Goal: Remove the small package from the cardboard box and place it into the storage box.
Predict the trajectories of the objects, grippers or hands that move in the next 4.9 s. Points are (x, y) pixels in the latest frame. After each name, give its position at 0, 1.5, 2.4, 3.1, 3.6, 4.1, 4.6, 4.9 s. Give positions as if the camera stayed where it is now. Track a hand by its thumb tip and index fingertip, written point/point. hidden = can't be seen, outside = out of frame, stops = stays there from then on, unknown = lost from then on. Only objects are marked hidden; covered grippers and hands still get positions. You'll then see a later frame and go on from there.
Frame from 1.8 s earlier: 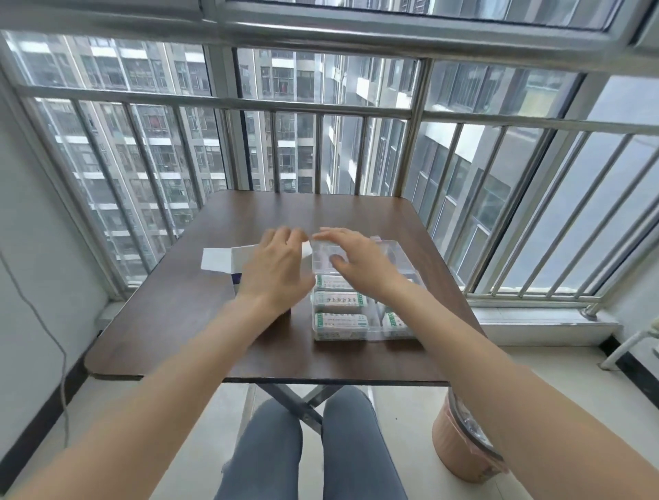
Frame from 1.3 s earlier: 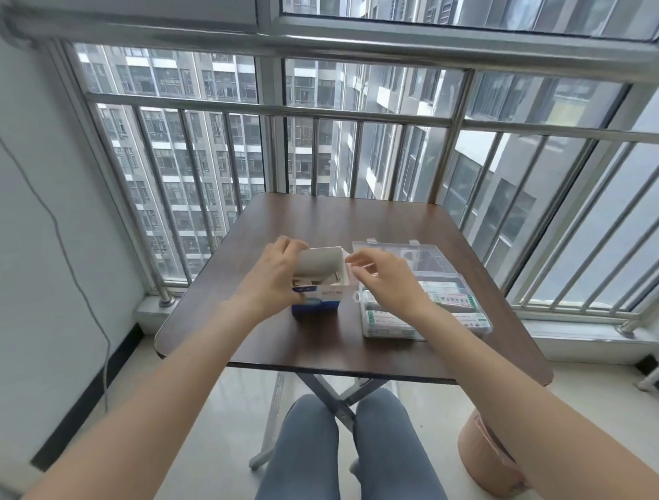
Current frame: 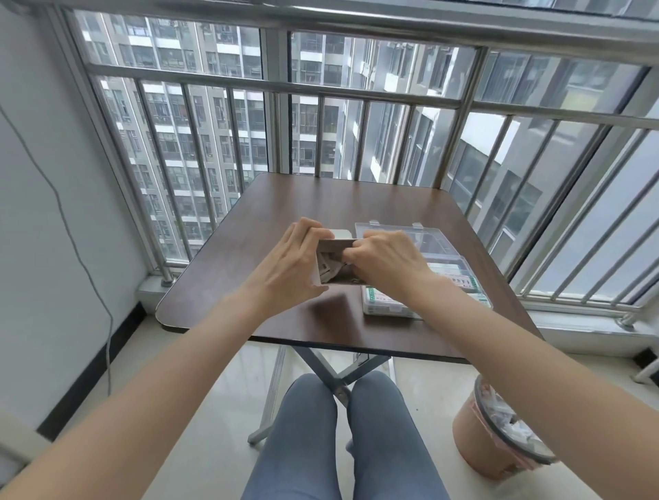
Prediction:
white and blue cardboard box: (332, 263) (301, 242) stops
bunch of wrapped bandages: (329, 266) (378, 212) (389, 224) (383, 208) (375, 214) (378, 212) (394, 221) (391, 217)
white and green wrapped bandage: hidden hidden (410, 227) (430, 220) (392, 253) (384, 253) (407, 240) (407, 240)
left hand: (322, 291)/(327, 236) (373, 205)/(381, 213) (397, 237)/(392, 227) (381, 219)/(381, 212) (367, 222)/(369, 221) (373, 222)/(374, 219) (402, 226)/(404, 224) (396, 228)/(396, 220)
right hand: (371, 282)/(368, 279) (394, 203)/(395, 194) (414, 226)/(415, 220) (433, 217)/(430, 226) (400, 255)/(397, 250) (380, 260)/(385, 255) (408, 225)/(411, 219) (410, 234)/(414, 224)

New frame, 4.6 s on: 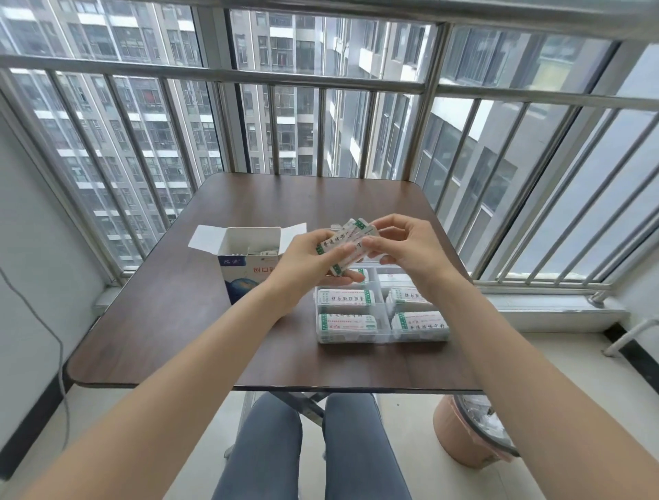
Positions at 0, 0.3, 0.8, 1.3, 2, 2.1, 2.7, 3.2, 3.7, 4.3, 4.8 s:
bunch of wrapped bandages: (345, 239) (341, 234) (316, 227) (310, 224) (306, 225) (308, 226) (319, 229) (310, 220) (312, 221) (337, 248) (337, 252)
white and green wrapped bandage: (351, 257) (354, 257) (355, 260) (336, 273) (335, 275) (335, 275) (340, 277) hidden hidden hidden hidden
white and green wrapped bandage: hidden hidden hidden (327, 240) (325, 242) (325, 242) (343, 243) (339, 270) (336, 277) (351, 277) (351, 277)
left hand: (353, 246)/(355, 243) (348, 247)/(347, 238) (314, 238)/(312, 235) (311, 233)/(308, 231) (307, 235)/(304, 233) (308, 237)/(305, 233) (322, 237)/(319, 233) (311, 228)/(310, 226) (314, 229)/(312, 228) (329, 236)/(344, 240) (330, 239)/(338, 240)
right hand: (360, 243)/(365, 235) (364, 254)/(369, 240) (366, 261)/(364, 254) (349, 270)/(353, 267) (346, 273)/(343, 265) (346, 272)/(343, 264) (355, 227)/(349, 242) (352, 267)/(351, 264) (342, 273)/(347, 269) (345, 243)/(348, 241) (349, 244)/(350, 235)

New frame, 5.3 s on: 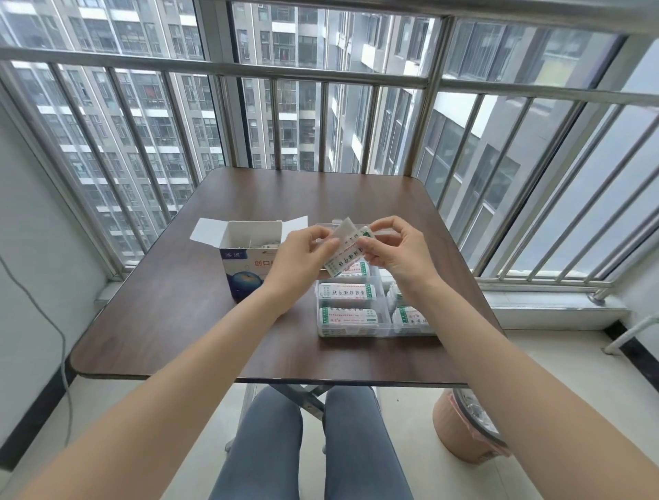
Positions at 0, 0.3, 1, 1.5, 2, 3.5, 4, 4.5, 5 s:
white and blue cardboard box: (250, 260) (250, 260) (250, 260) (250, 260) (250, 260) (250, 260) (258, 275) (256, 288) (248, 284)
bunch of wrapped bandages: (345, 247) (353, 245) (344, 263) (349, 265) (344, 271) hidden hidden hidden hidden
left hand: (341, 241)/(345, 243) (334, 241)/(341, 238) (319, 257)/(335, 248) (343, 260)/(350, 263) (330, 265)/(328, 262) (262, 267)/(253, 208) (260, 295)/(247, 238) (254, 319)/(254, 259) (261, 313)/(251, 250)
right hand: (358, 241)/(365, 233) (363, 244)/(365, 237) (349, 261)/(355, 261) (356, 264)/(357, 266) (357, 268)/(358, 265) (298, 250)/(289, 220) (279, 264)/(282, 240) (281, 312)/(257, 288) (258, 309)/(244, 299)

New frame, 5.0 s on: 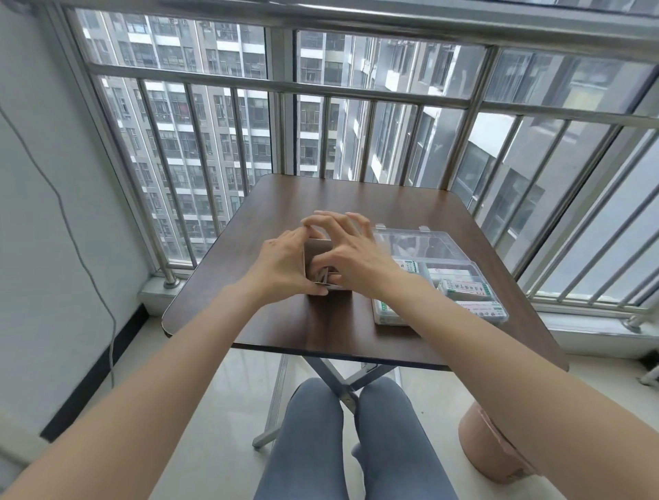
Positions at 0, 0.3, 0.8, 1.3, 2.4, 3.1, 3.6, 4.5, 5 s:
white and blue cardboard box: (322, 266) (323, 266) (331, 265) (331, 253) stops
bunch of wrapped bandages: hidden hidden (338, 242) (363, 216) (421, 258) (408, 263) (382, 254) (387, 268) (404, 257)
white and green wrapped bandage: hidden hidden hidden hidden (425, 277) (421, 283) (414, 284) (399, 306) (405, 305)
left hand: (329, 294)/(320, 239) (327, 291)/(322, 243) (327, 284)/(326, 236) (327, 268)/(320, 209) (431, 270)/(433, 266) (420, 273)/(418, 269) (393, 273)/(391, 265) (382, 282)/(384, 282) (418, 261)/(420, 266)
right hand: (325, 291)/(315, 280) (319, 278)/(317, 274) (345, 227)/(346, 230) (378, 201)/(385, 206) (436, 272)/(440, 258) (430, 281)/(436, 278) (424, 278)/(430, 275) (401, 298)/(411, 296) (420, 266)/(427, 266)

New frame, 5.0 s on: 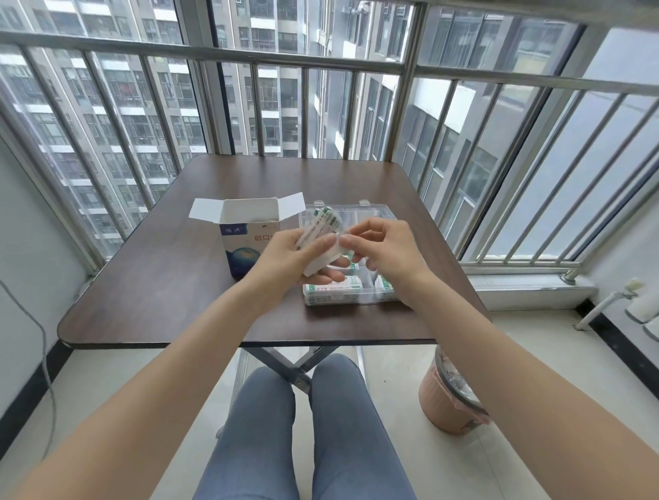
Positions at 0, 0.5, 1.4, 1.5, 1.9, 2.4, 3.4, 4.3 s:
bunch of wrapped bandages: (321, 233) (330, 227) (350, 223) (349, 222) (354, 211) (368, 194) (363, 188) (365, 195)
white and green wrapped bandage: hidden hidden (359, 243) (359, 241) (374, 230) (389, 216) (386, 242) (386, 242)
left hand: (335, 236)/(340, 242) (341, 235)/(343, 240) (362, 228)/(360, 233) (359, 223)/(361, 233) (370, 234)/(364, 228) (375, 212)/(370, 210) (371, 188)/(379, 215) (379, 200)/(379, 202)
right hand: (340, 241)/(346, 241) (358, 233)/(365, 217) (360, 231)/(375, 226) (362, 229)/(379, 228) (377, 223)/(389, 215) (396, 210)/(398, 207) (380, 214)/(381, 216) (382, 207)/(383, 202)

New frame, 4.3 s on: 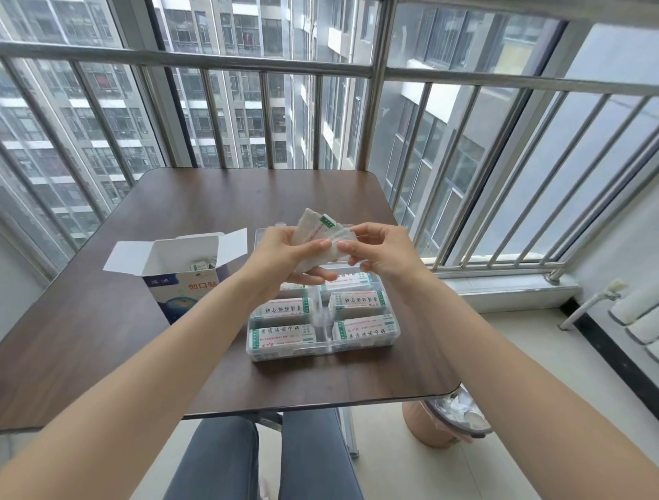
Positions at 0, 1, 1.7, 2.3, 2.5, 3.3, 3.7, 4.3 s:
bunch of wrapped bandages: (317, 233) (310, 219) (321, 241) (331, 246) (333, 246) (338, 248) stops
white and green wrapped bandage: (327, 254) (338, 247) (342, 278) (347, 277) (345, 276) (370, 254) (367, 257) (340, 279)
left hand: (331, 240)/(334, 240) (310, 226)/(322, 233) (319, 244)/(325, 254) (331, 268)/(326, 261) (331, 274)/(327, 266) stops
right hand: (336, 247)/(338, 240) (346, 252)/(349, 240) (344, 272)/(342, 268) (343, 272)/(346, 269) (345, 264)/(350, 266) (379, 233)/(380, 242) (375, 245)/(379, 247) (341, 273)/(350, 267)

